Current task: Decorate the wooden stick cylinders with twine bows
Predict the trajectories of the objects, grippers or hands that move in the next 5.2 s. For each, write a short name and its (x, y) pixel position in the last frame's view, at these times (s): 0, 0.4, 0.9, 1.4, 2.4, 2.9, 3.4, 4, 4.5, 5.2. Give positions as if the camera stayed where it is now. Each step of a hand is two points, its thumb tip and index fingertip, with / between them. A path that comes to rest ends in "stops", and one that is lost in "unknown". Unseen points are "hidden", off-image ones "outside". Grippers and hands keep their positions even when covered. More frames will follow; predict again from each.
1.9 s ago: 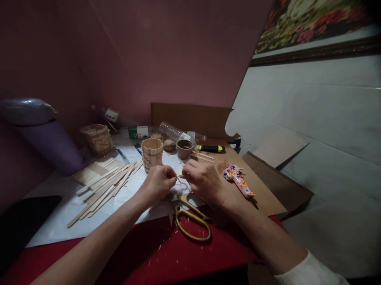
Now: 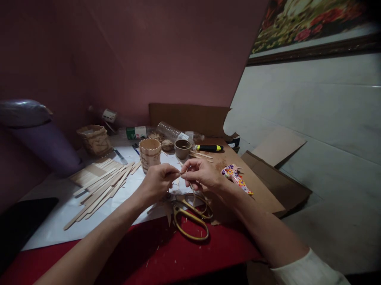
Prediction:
left hand: (179, 173)/(179, 179) (183, 175)/(178, 179) (173, 176)/(175, 178) (172, 170)/(175, 174) (178, 173)/(181, 176) (179, 169)/(181, 173) (181, 172)/(176, 175) (181, 175)/(176, 178) (180, 169)/(172, 173) (178, 170)/(174, 172)
right hand: (180, 177)/(183, 174) (180, 176)/(183, 173) (183, 175)/(186, 175) (186, 158)/(177, 170) (179, 168)/(187, 177) (182, 166)/(181, 170) (184, 168)/(178, 170) (183, 168)/(180, 170) (183, 165)/(181, 165) (178, 172)/(183, 179)

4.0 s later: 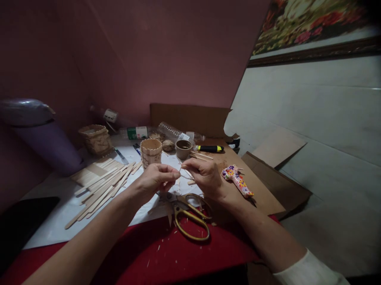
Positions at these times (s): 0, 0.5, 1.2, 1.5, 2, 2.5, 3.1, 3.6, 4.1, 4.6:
right hand: (185, 168)/(181, 170) (185, 165)/(182, 166) (179, 172)/(184, 179) (179, 172)/(184, 177) (186, 163)/(176, 158) (180, 177)/(182, 171) (182, 177)/(185, 180) (182, 178)/(179, 178) (182, 174)/(187, 178) (181, 171)/(184, 176)

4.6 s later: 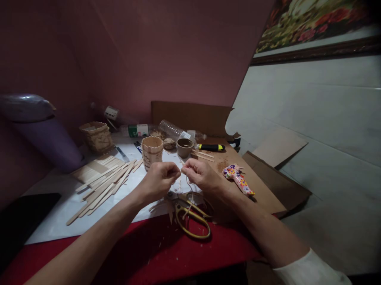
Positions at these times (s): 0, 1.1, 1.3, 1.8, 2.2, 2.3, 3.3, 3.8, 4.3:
left hand: (181, 175)/(179, 181) (183, 180)/(175, 186) (184, 176)/(178, 185) (174, 164)/(170, 176) (177, 167)/(182, 164) (178, 170)/(185, 165) (185, 175)/(180, 181) (178, 176)/(177, 182) (174, 170)/(172, 169)
right hand: (182, 169)/(185, 175) (185, 167)/(187, 172) (186, 165)/(188, 170) (185, 166)/(186, 171) (184, 171)/(182, 173) (184, 171)/(182, 173) (182, 170)/(181, 173) (194, 164)/(188, 166) (188, 175)/(186, 177)

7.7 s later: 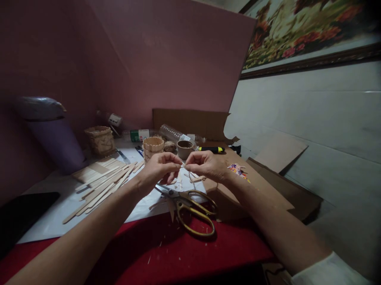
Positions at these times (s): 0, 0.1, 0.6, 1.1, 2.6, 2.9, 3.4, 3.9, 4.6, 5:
piece of jute twine: (183, 166) (183, 166) (182, 170) (181, 162) (181, 170) (182, 165) (184, 168) (184, 157) (184, 163) (185, 168)
left hand: (183, 167)/(181, 164) (183, 168)/(180, 165) (180, 170)/(179, 173) (173, 159)/(176, 161) (182, 168)/(176, 172) (182, 165)/(172, 169) (182, 171)/(178, 174) (172, 163)/(174, 165) (176, 162)/(176, 166) (182, 167)/(180, 172)
right hand: (186, 168)/(189, 169) (185, 168)/(188, 170) (185, 167)/(184, 171) (183, 164)/(191, 177) (185, 169)/(183, 171) (186, 164)/(184, 163) (190, 163)/(187, 163) (198, 142)/(194, 155) (187, 153)/(188, 160) (181, 168)/(187, 174)

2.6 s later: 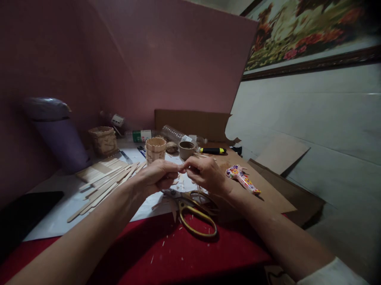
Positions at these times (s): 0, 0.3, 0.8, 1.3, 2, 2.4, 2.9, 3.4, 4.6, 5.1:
piece of jute twine: (183, 170) (185, 166) (186, 169) (187, 157) (186, 163) (188, 168) (188, 171) (186, 174) (187, 170) (185, 174)
left hand: (185, 168)/(179, 172) (185, 165)/(175, 169) (185, 172)/(181, 175) (175, 163)/(177, 166) (179, 162)/(179, 166) (185, 167)/(183, 172) (180, 173)/(184, 174) (183, 174)/(181, 175) (187, 170)/(184, 176) (187, 175)/(184, 181)
right hand: (188, 169)/(185, 171) (189, 165)/(187, 164) (192, 163)/(189, 164) (201, 143)/(196, 156) (190, 153)/(191, 160) (184, 168)/(189, 175) (188, 177)/(193, 175) (191, 175)/(191, 175) (191, 169)/(190, 171) (189, 171)/(187, 173)

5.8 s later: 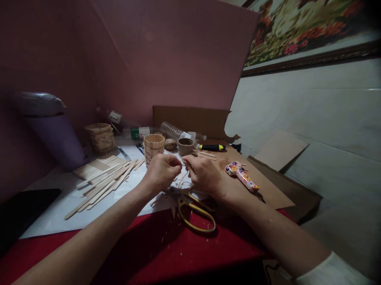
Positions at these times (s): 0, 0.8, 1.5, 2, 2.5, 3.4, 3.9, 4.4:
piece of jute twine: (183, 166) (184, 169) (186, 164) (185, 165) (189, 165) (185, 159) (185, 166) (184, 166)
left hand: (180, 167)/(182, 171) (177, 168)/(177, 172) (183, 164)/(185, 167) (185, 167)/(183, 170) (183, 162)/(187, 168) (179, 159)/(176, 164) (181, 166)/(181, 172) (180, 165)/(185, 166)
right hand: (188, 166)/(181, 165) (190, 170)/(181, 173) (186, 160)/(182, 163) (186, 161)/(180, 159) (191, 162)/(181, 156) (196, 148)/(198, 154) (181, 169)/(183, 172) (187, 169)/(190, 169)

